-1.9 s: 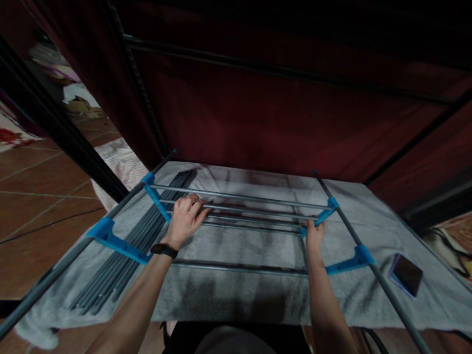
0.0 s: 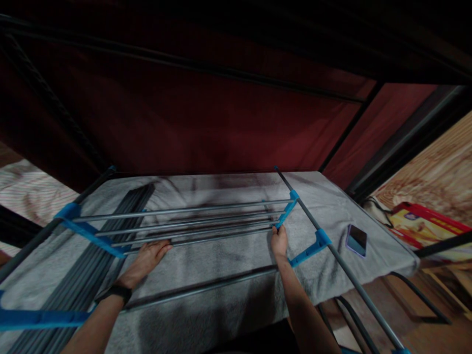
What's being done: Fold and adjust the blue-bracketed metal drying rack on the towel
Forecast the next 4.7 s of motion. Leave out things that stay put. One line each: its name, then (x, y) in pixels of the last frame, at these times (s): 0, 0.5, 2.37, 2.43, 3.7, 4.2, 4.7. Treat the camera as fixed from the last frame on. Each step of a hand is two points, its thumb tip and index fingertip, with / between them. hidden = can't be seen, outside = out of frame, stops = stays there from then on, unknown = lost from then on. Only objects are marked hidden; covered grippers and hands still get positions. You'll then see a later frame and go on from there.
metal rack with blue brackets: (210, 233) (210, 233) (198, 244) (199, 244) (197, 245) (199, 243) (208, 236)
left hand: (170, 246)/(170, 251) (174, 259)/(179, 250) (161, 223)/(173, 213) (155, 226)/(170, 212) (85, 228)/(92, 221) (90, 226)/(97, 221) (94, 224)/(98, 228)

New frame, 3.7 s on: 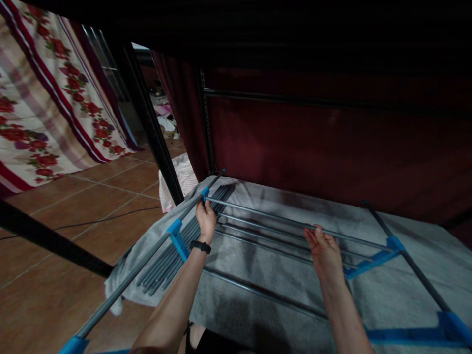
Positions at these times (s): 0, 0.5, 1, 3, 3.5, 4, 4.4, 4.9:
metal rack with blue brackets: (267, 244) (268, 243) (277, 241) (280, 237) (280, 239) (274, 241) (278, 239) (278, 238)
left hand: (207, 200)/(209, 197) (209, 200)/(211, 198) (210, 199)/(210, 203) (211, 195)/(207, 198) (210, 195)/(207, 197) (230, 218)/(224, 206) (259, 215)/(259, 210) (256, 212)/(256, 210)
right hand: (317, 230)/(318, 235) (314, 228)/(317, 238) (319, 224)/(317, 230) (381, 257)/(388, 244) (382, 257)/(390, 244) (380, 249)/(378, 242) (382, 246)/(380, 241) (381, 244)/(382, 238)

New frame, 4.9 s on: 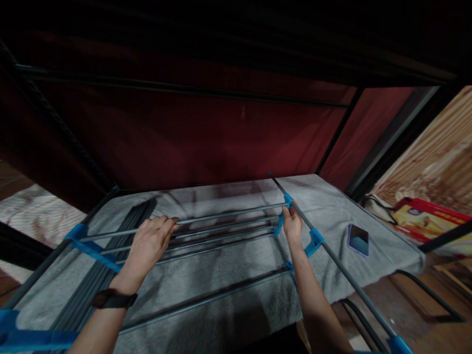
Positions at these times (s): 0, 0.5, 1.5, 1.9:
left hand: (175, 228)/(178, 225) (125, 252)/(123, 248) (79, 240)/(91, 236) (98, 221)/(112, 228)

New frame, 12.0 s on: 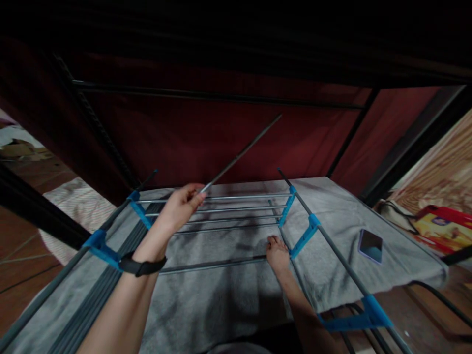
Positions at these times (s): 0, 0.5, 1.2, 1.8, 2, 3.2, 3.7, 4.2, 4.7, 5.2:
gray metal rod: (201, 192) (210, 264) (218, 269) (227, 277) (227, 277) (224, 281) (219, 280) (212, 274) stops
left hand: (207, 194)/(206, 193) (207, 268)/(206, 265) (210, 274)/(212, 272) (211, 289)/(219, 280) (212, 289)/(219, 281) (215, 291)/(219, 284) (207, 288)/(214, 283) (201, 280)/(204, 275) (199, 279)/(200, 273) (194, 277)/(198, 266)
right hand: (271, 245)/(269, 240) (271, 245)/(269, 240) (274, 245)/(273, 239) (280, 257)/(279, 257) (280, 256)/(279, 257) unknown

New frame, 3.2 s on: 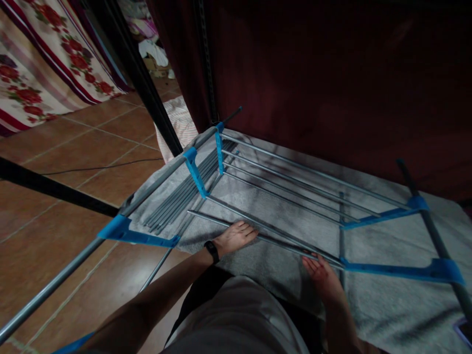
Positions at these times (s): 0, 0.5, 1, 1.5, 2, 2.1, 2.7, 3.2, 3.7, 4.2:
gray metal rod: (262, 236) (258, 232) (255, 225) (257, 223) (256, 224) (258, 224) (264, 222) (267, 219) (264, 225) (263, 221)
left hand: (252, 238)/(257, 235) (247, 232)/(253, 231) (245, 224)/(247, 220) (244, 222)/(245, 218) (239, 217)/(244, 211) (238, 216)/(243, 209) (237, 212)/(246, 208) (240, 211)/(249, 206) (238, 216)/(248, 211) (245, 215)/(248, 210)

